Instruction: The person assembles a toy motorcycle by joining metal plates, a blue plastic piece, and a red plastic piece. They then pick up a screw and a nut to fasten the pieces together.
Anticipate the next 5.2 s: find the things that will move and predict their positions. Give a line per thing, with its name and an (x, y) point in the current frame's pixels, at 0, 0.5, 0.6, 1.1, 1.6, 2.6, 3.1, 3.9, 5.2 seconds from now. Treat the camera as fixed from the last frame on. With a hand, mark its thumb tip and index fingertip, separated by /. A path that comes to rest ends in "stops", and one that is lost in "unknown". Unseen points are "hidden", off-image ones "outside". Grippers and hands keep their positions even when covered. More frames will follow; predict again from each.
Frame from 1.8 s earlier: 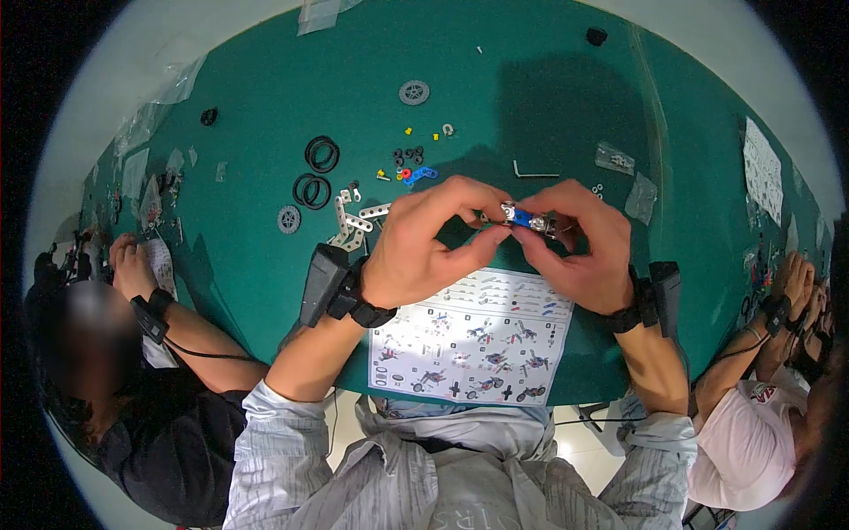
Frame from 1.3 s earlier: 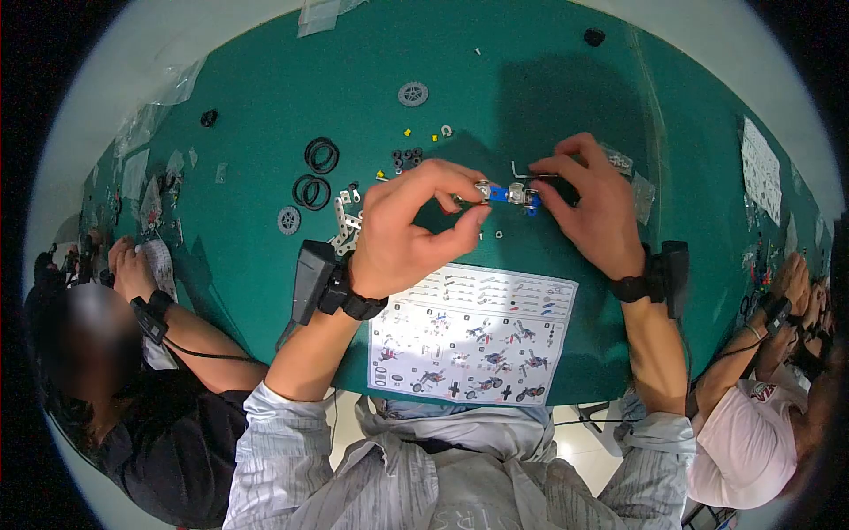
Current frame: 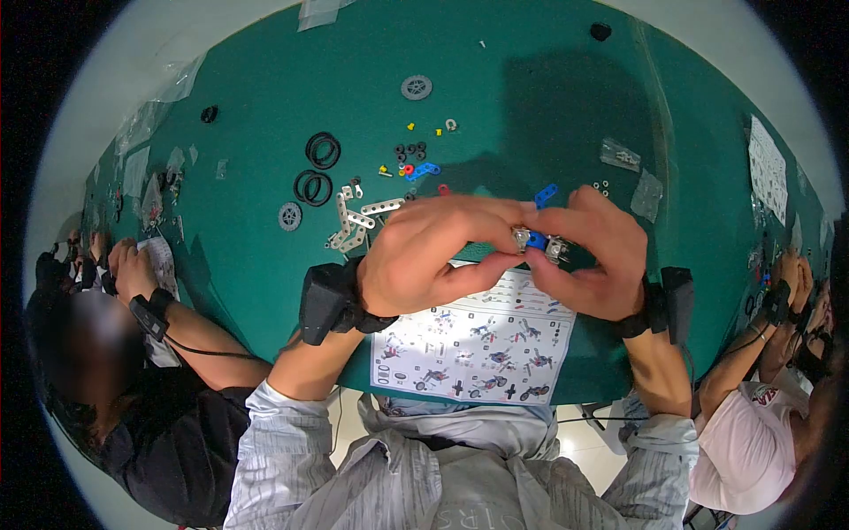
metal and blue plastic motorcycle assembly: (536, 241) (537, 241) (537, 241) (530, 238) (505, 211) (516, 230) (524, 225) (526, 224) (521, 208)
silver hex key: hidden hidden hidden hidden (548, 211) (510, 261) (519, 261) (517, 258) (533, 231)
left hand: (509, 261)/(502, 246) (511, 248)/(502, 238) (515, 253)/(507, 237) (502, 252)/(502, 229) (491, 224)/(478, 206) (497, 257)/(470, 247) (498, 261)/(503, 211) (481, 237)/(500, 212) (492, 232)/(501, 210)
right hand: (530, 253)/(529, 215) (535, 251)/(533, 222) (532, 251)/(533, 221) (527, 260)/(526, 219) (551, 220)/(551, 210) (518, 271)/(524, 269) (525, 268)/(530, 261) (527, 268)/(529, 259) (544, 241)/(546, 226)

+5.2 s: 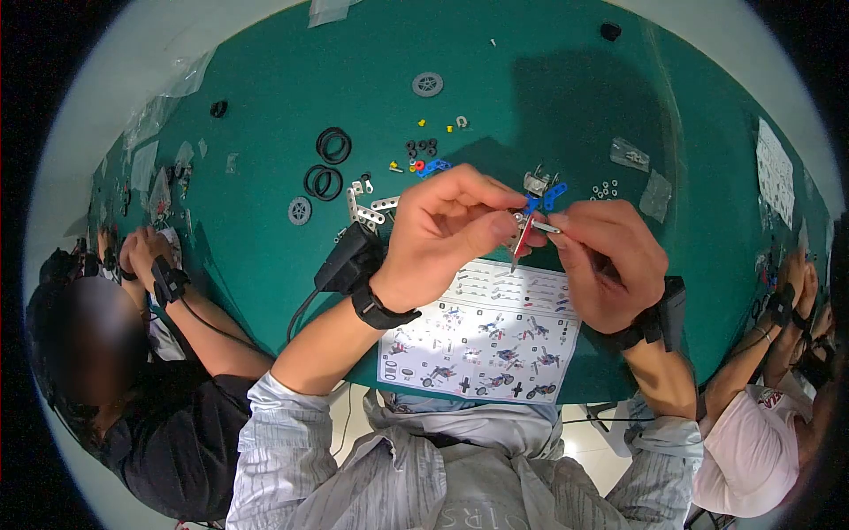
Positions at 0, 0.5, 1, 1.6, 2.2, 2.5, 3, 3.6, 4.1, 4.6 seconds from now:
silver hex key: (544, 227) (541, 230) (546, 231) (541, 234) (539, 240) (543, 241) (539, 247) (547, 260) stops
red perforated plate: (521, 241) hidden hidden hidden (530, 220) (529, 231) (524, 232) (535, 253) (533, 255) (533, 241)
left hand: (503, 227)/(513, 206) (513, 235)/(520, 200) (517, 244)/(525, 220) (517, 244)/(509, 206) (519, 235)/(507, 207) (513, 238)/(508, 213) (508, 237)/(506, 212) (500, 258)/(507, 228) (513, 258)/(513, 230) (516, 252)/(507, 218)
right hand: (555, 237)/(557, 222) (548, 243)/(556, 230) (552, 235)/(554, 223) (549, 235)/(548, 228) (543, 229)/(545, 228) (542, 229)/(543, 228) (540, 233)/(543, 229) (545, 251)/(548, 249) (547, 256)/(550, 251) (549, 247)/(547, 245)

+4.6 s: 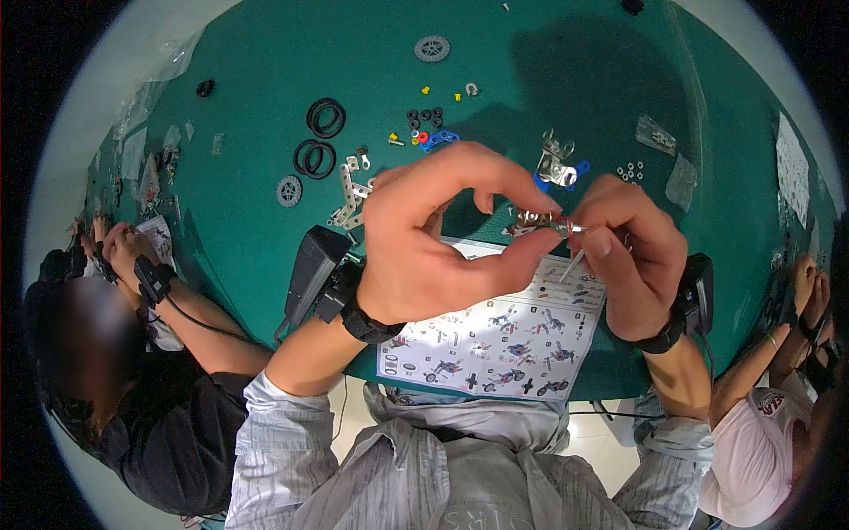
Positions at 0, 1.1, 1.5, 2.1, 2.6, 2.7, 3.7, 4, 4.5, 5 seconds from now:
metal and blue plastic motorcycle assembly: (544, 185) (546, 192) (545, 192) (547, 197) (546, 196) (546, 196) (530, 182) (542, 192) (548, 203) (546, 197)
silver hex key: (578, 252) (569, 252) (568, 252) (570, 257) (567, 253) (567, 253) (559, 227) (557, 220) hidden hidden
red perforated plate: (562, 231) (554, 225) (555, 224) (555, 231) (549, 232) (549, 232) (535, 220) (543, 229) (553, 234) (558, 234)
left hand: (540, 242)/(532, 202) (524, 229)/(529, 204) (525, 228)/(531, 205) (524, 235)/(529, 209) (520, 231)/(526, 209) (518, 231)/(524, 209) (522, 218)/(512, 197) (523, 224)/(525, 205) (532, 233)/(529, 213) (536, 225)/(532, 206)
right hand: (580, 239)/(577, 236) (569, 236)/(574, 232) (572, 232)/(573, 229) (569, 233)/(571, 234) (567, 229)/(566, 233) (568, 228)/(565, 232) (553, 199)/(564, 179) (546, 246)/(556, 211) (537, 247)/(552, 233) (544, 239)/(568, 244)

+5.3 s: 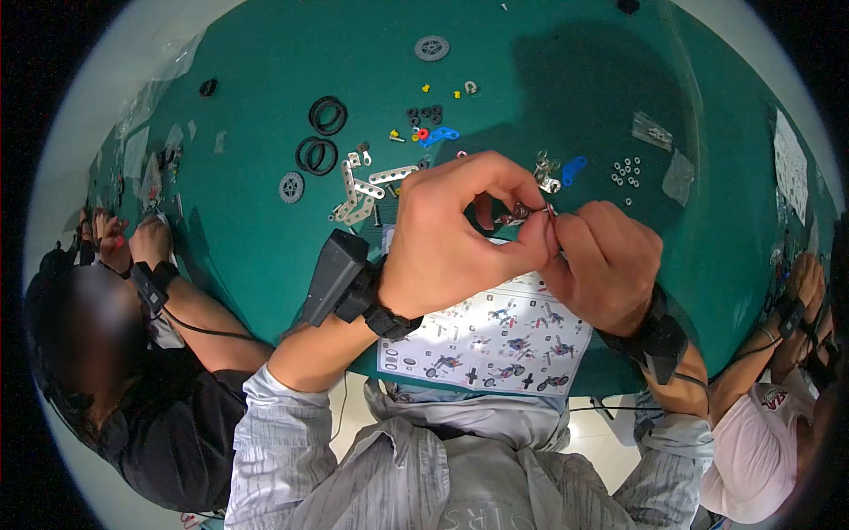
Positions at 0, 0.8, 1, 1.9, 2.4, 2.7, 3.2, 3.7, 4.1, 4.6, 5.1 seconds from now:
red perforated plate: (553, 225) hidden hidden (555, 205) (551, 211) (551, 214) hidden hidden hidden hidden hidden

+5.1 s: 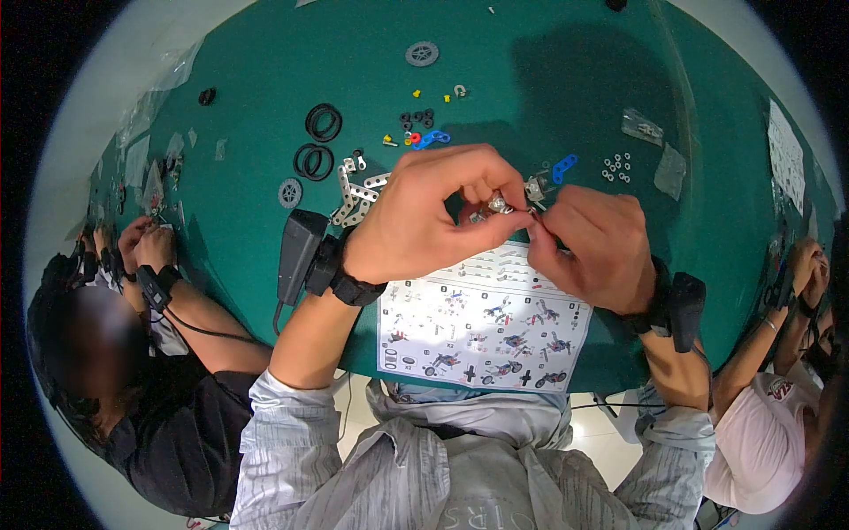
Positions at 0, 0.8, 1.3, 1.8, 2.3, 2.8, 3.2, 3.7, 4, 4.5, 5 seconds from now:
metal and blue plastic motorcycle assembly: (528, 193) (532, 188) (532, 178) (527, 178) (525, 180) (492, 145) (498, 144) (476, 130) (492, 137) (518, 179) (516, 189)
red perforated plate: hidden (538, 209) (537, 206) (535, 203) (542, 226) (552, 170) (545, 173) (543, 178) (546, 176) (536, 193) (539, 192)
left hand: (512, 225)/(505, 204) (519, 217)/(512, 196) (509, 212)/(518, 193) (501, 223)/(518, 190) (507, 220)/(520, 194) (482, 177)/(488, 167) (483, 174)/(487, 161) (479, 148)/(477, 136) (497, 169)/(493, 141) (514, 198)/(517, 183) (513, 207)/(510, 195)
right hand: (538, 229)/(559, 237) (539, 228)/(561, 233) (534, 223)/(553, 226) (531, 218)/(538, 235) (535, 217)/(540, 252) (550, 192)/(565, 209) (545, 195)/(562, 202) (543, 196)/(561, 207) (546, 197)/(562, 206) (535, 215)/(556, 223) (528, 231)/(545, 232)

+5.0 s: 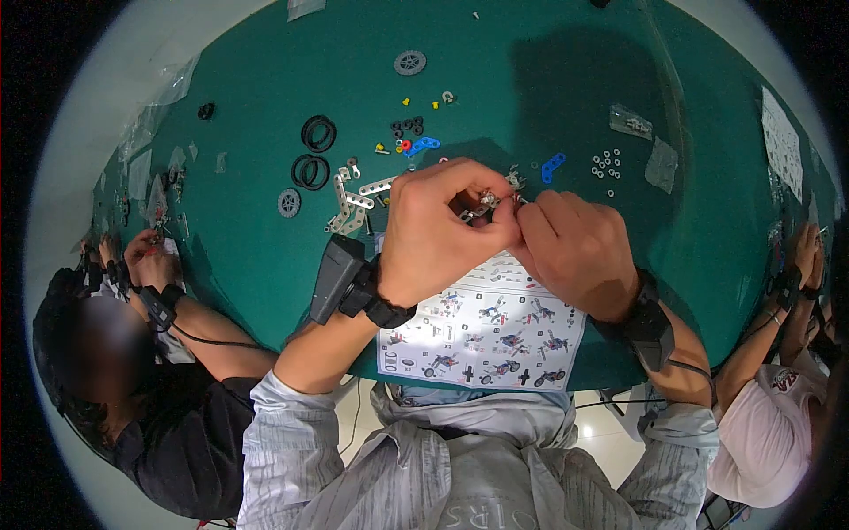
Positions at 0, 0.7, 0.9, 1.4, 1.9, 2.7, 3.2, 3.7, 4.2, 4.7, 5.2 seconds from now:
metal and blue plastic motorcycle assembly: (504, 191) (508, 176) (512, 185) (509, 190) (502, 165) (514, 155) (527, 166) (535, 180) (524, 160) (497, 138) (511, 152)
red perforated plate: (526, 193) (530, 191) (528, 197) (528, 208) (542, 182) (543, 185) (540, 187) (563, 176) (562, 172) (570, 146) (532, 178)
left hand: (501, 208)/(498, 197) (507, 203)/(502, 180) (508, 205)/(511, 189) (504, 210)/(503, 196) (491, 191)/(490, 178) (509, 197)/(510, 166) (511, 192)/(503, 156) (508, 197)/(519, 174) (501, 179)/(512, 157) (471, 149)/(488, 136) (507, 191)/(506, 166)
right hand: (518, 231)/(534, 232) (532, 211)/(549, 211) (530, 218)/(547, 219) (533, 224)/(552, 227) (543, 202)/(566, 212) (541, 203)/(562, 211) (541, 201)/(561, 210) (551, 190)/(572, 199) (553, 186)/(574, 197) (559, 161)/(574, 170) (533, 196)/(555, 206)

